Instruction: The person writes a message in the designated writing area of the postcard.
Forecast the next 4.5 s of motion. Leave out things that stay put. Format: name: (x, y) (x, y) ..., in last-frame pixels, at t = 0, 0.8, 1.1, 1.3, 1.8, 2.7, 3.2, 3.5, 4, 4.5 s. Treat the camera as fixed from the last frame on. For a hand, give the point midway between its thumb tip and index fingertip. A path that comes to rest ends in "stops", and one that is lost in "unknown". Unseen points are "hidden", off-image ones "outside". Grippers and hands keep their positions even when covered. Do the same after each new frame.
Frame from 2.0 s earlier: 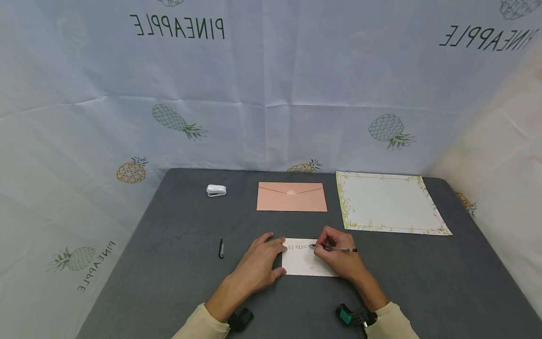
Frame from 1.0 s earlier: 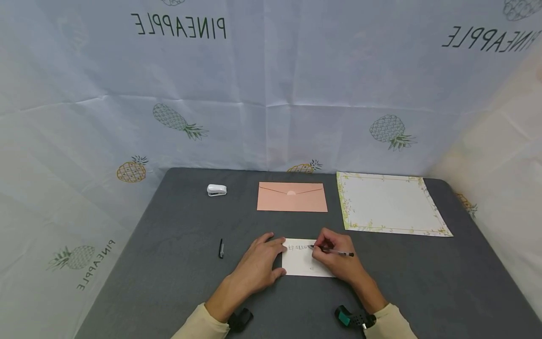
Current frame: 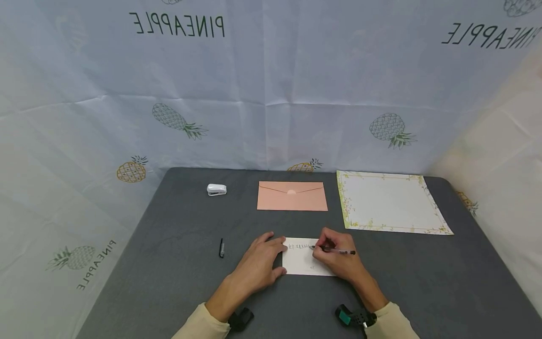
black ballpoint pen: (334, 250) (337, 249) (327, 248) (319, 248) (312, 254) stops
right hand: (319, 252) (321, 250) (311, 248) (302, 249) (297, 256) (296, 258) (297, 258) stops

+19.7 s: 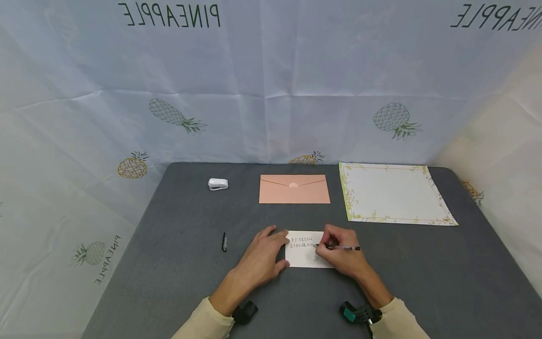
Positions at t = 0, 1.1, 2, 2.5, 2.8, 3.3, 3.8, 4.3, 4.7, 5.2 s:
black ballpoint pen: (337, 248) (315, 253) (319, 252) (317, 255) (320, 252) stops
right hand: (324, 249) (299, 258) (302, 255) (302, 258) (304, 254) stops

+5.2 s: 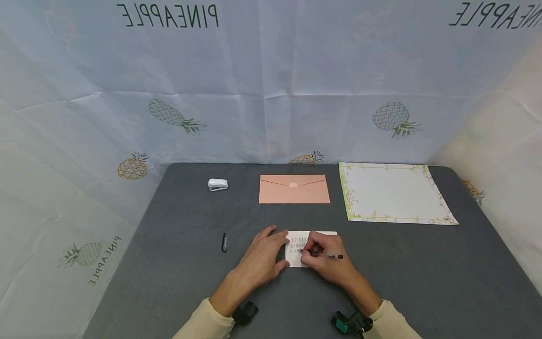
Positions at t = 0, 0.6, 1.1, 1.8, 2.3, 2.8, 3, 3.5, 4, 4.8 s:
black ballpoint pen: (321, 254) (321, 255) (323, 254) (324, 252) (325, 254) (326, 254) (326, 253) (331, 252) (329, 252) (335, 251)
right hand: (307, 257) (307, 258) (308, 258) (310, 256) (311, 257) (312, 257) (312, 256) (316, 254) (315, 256) (320, 254)

